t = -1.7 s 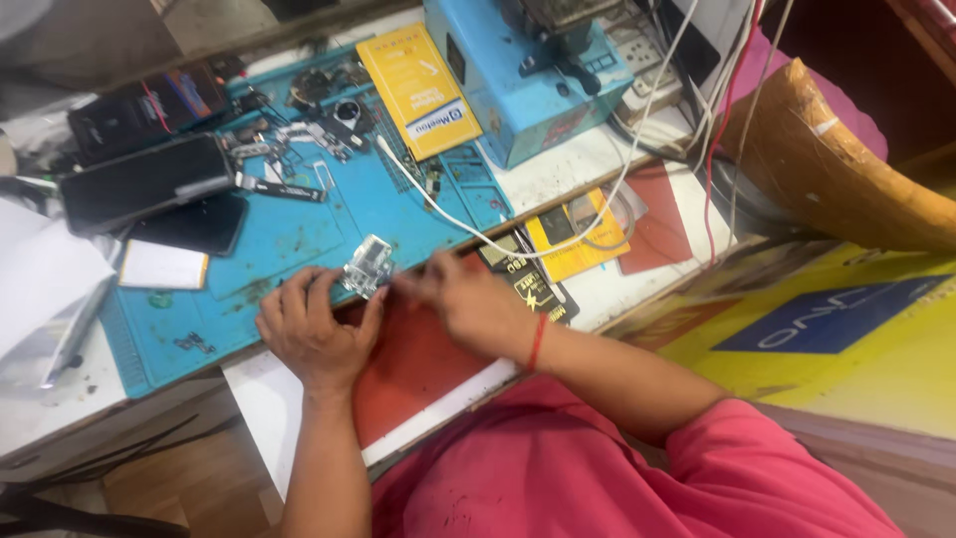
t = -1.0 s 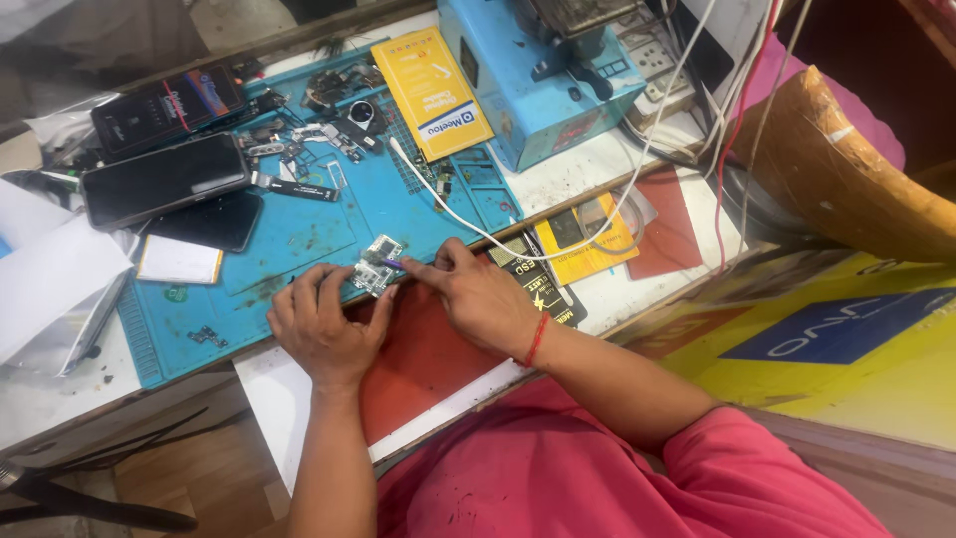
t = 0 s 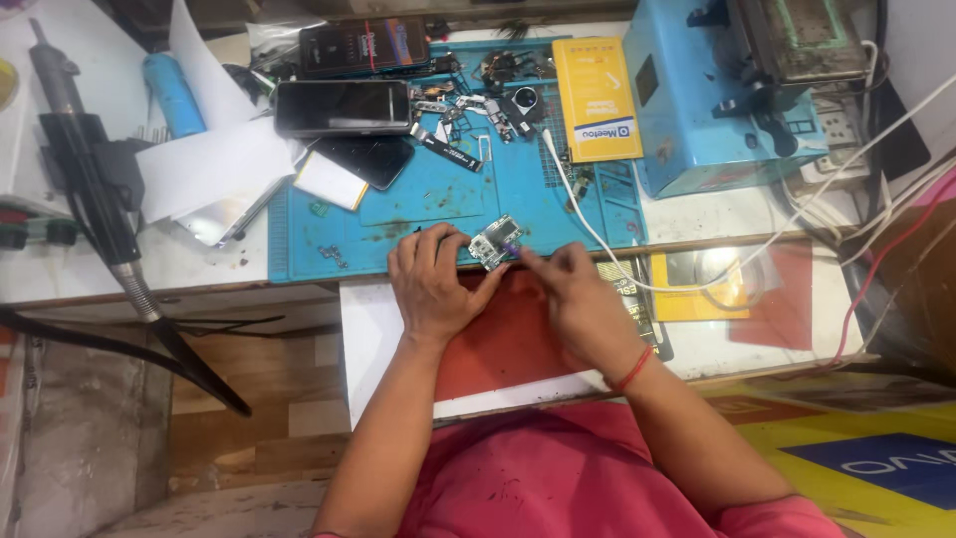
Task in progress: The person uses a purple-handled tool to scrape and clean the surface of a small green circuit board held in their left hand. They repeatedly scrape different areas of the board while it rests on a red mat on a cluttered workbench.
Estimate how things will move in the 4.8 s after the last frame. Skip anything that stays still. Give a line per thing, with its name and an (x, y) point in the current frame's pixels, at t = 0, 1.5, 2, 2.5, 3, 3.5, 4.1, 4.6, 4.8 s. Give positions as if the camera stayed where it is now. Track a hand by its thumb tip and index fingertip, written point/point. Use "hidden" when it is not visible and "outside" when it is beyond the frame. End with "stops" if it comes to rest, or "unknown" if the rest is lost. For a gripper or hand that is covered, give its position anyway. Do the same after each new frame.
purple toothbrush: (521, 254) (523, 239) (524, 247) (518, 259) (523, 265) (514, 270) (531, 255) (540, 244) (535, 285)
left hand: (501, 267)/(464, 242) (498, 269)/(463, 240) (498, 269)/(461, 240) (500, 268)/(461, 240) (500, 266)/(462, 241) (500, 265)/(465, 240) (501, 266)/(463, 243) (510, 270)/(465, 242) (503, 297)/(482, 273)
right hand: (541, 295)/(519, 260) (546, 281)/(523, 250) (543, 282)/(516, 252) (541, 277)/(515, 250) (548, 287)/(526, 255) (549, 290)/(525, 260) (545, 288)/(527, 249) (553, 275)/(541, 239) (530, 295)/(523, 264)

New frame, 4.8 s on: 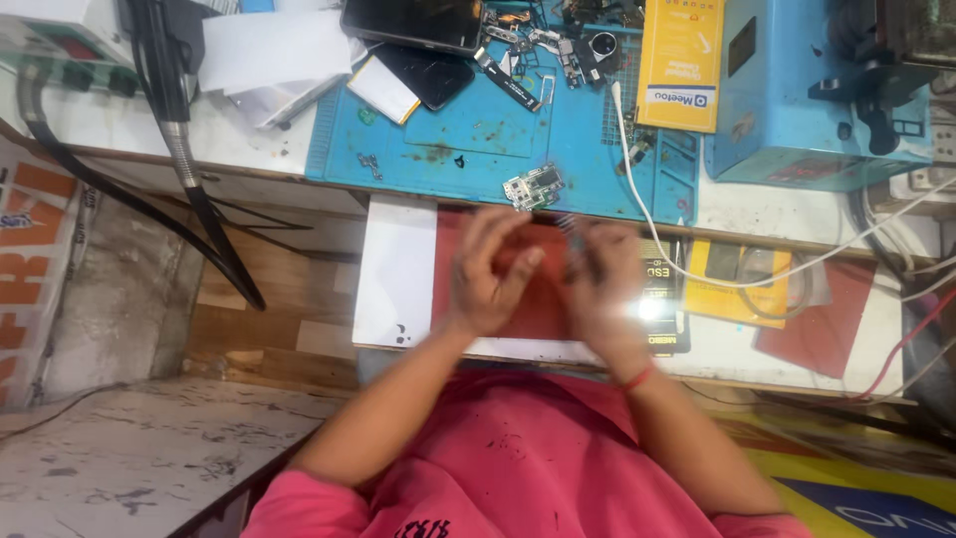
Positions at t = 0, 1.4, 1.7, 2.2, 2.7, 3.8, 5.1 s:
small green circuit board: (533, 185) (548, 199) (551, 199) (543, 200) (561, 204) (567, 202) (555, 199)
purple toothbrush: (575, 247) (496, 204) (514, 231) (533, 227) (540, 214) stops
left hand: (540, 248)/(524, 221) (499, 222)/(491, 232) (506, 251)/(509, 220) (503, 261)/(527, 222) (531, 247)/(542, 221) (532, 239)/(542, 216) (525, 239)/(540, 210)
right hand: (567, 256)/(569, 222) (537, 229)/(565, 184) (538, 230)/(572, 187) (546, 221)/(562, 182) (581, 220)/(575, 188) (583, 215)/(580, 188) (577, 209)/(577, 181)

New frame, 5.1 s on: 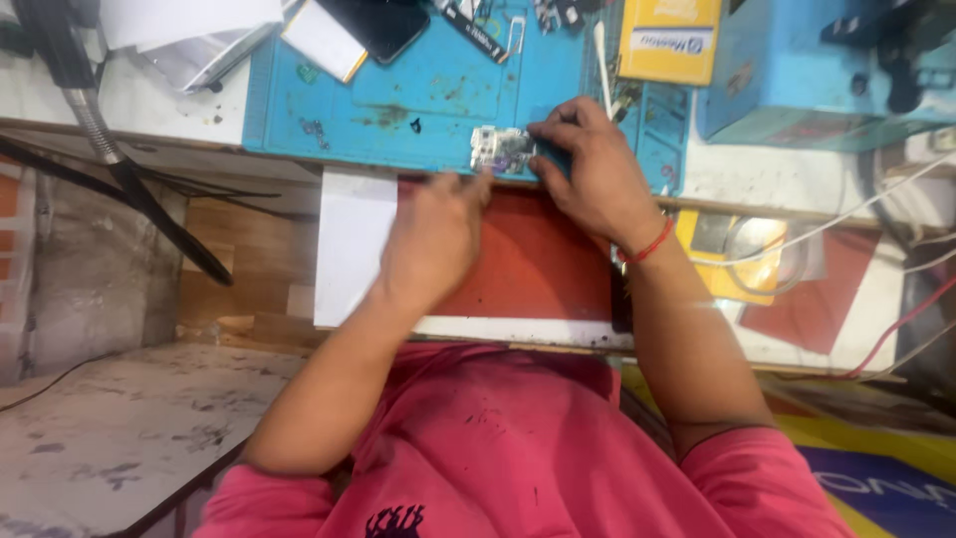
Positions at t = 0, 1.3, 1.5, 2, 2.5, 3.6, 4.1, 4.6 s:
purple toothbrush: (487, 172) (469, 153) (477, 170) (476, 173) (450, 157) (490, 184) (499, 183) (498, 186)
left hand: (472, 197)/(489, 163) (459, 205)/(474, 181) (457, 198)/(473, 167) (453, 199)/(467, 167) (450, 200)/(458, 170) (458, 206)/(474, 172) (462, 202)/(485, 165) (461, 204)/(482, 173)

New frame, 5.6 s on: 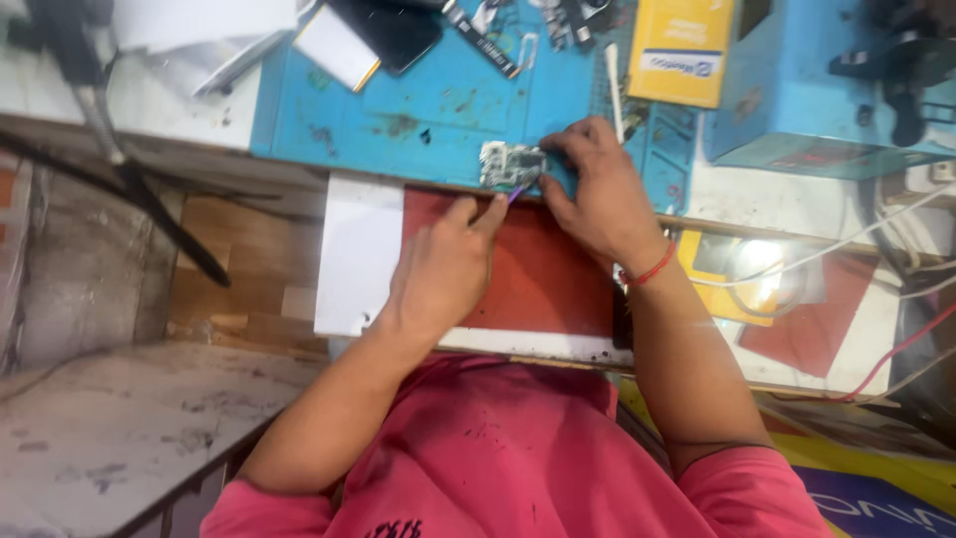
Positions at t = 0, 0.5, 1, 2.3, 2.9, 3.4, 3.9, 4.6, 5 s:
purple toothbrush: (511, 197) (503, 194) (505, 199) (494, 193) (486, 183) (470, 162) (512, 184) (477, 155) (505, 201)
left hand: (474, 219)/(494, 185) (466, 219)/(486, 178) (475, 212)/(489, 186) (464, 212)/(480, 180) (470, 214)/(479, 186) (460, 213)/(476, 173) (475, 215)/(492, 178) (461, 205)/(484, 164) (471, 225)/(487, 198)
right hand: (545, 178)/(548, 145) (544, 172)/(544, 139) (544, 173)/(544, 140) (526, 183)/(540, 138) (530, 181)/(543, 138) (536, 184)/(543, 141) (538, 178)/(544, 132) (547, 165)/(546, 130) (542, 187)/(540, 155)

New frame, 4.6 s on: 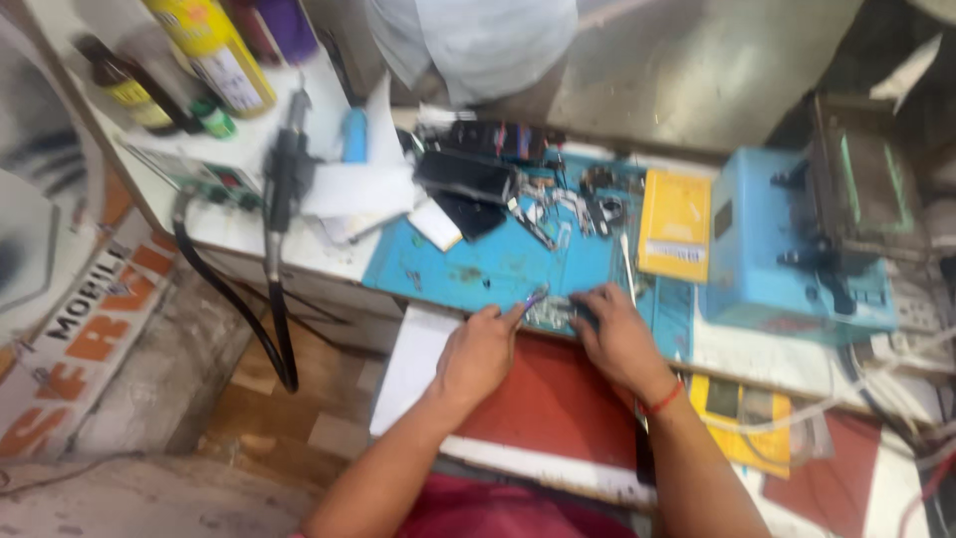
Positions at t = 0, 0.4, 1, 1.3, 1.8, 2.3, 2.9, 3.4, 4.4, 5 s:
purple toothbrush: (523, 308) (540, 344) (537, 328) (525, 316) (527, 321) (528, 327) (508, 305) (511, 309) (518, 328) (512, 316)
left hand: (508, 342)/(527, 315) (512, 360)/(527, 341) (513, 346)/(530, 324) (514, 338)/(530, 316) (508, 346)/(524, 319) (504, 347)/(521, 320) (491, 343)/(507, 314) (493, 345)/(512, 317) stops

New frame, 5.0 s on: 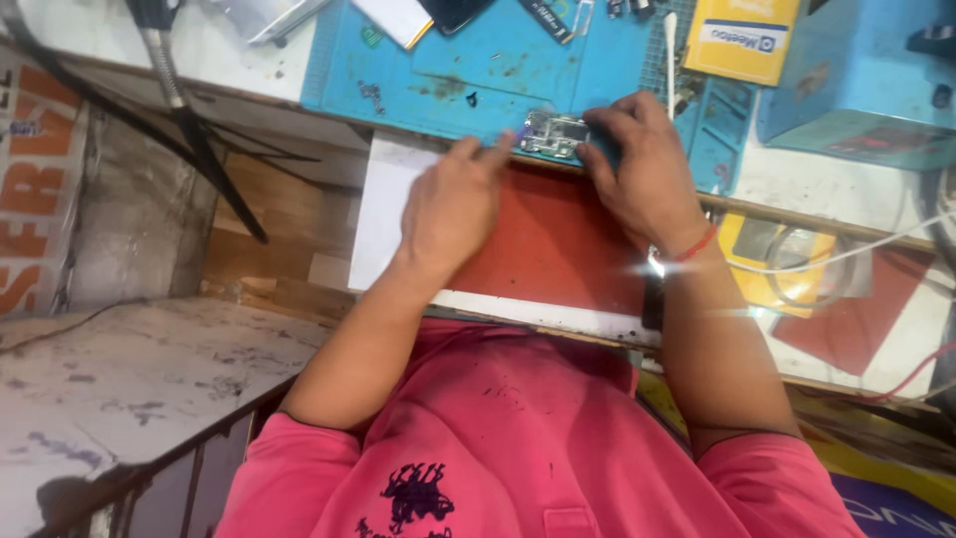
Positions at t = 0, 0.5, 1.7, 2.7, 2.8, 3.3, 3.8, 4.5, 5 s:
purple toothbrush: (511, 140) (536, 154) (513, 130) (521, 144) (513, 141) (516, 132) (508, 131) (510, 149) (481, 173)
left hand: (490, 186)/(512, 149) (502, 177)/(527, 140) (495, 189)/(520, 148) (492, 183)/(516, 143) (494, 186)/(520, 146) (493, 188)/(516, 148) (486, 183)/(509, 146) (480, 184)/(501, 149) (492, 185)/(508, 178)
right hand: (580, 153)/(584, 121) (582, 154)/(585, 122) (581, 150)/(584, 119) (583, 151)/(584, 120) (584, 151)/(585, 119) (581, 154)/(584, 120) (580, 153)/(584, 122) (581, 151)/(586, 119) (527, 216)/(532, 180)

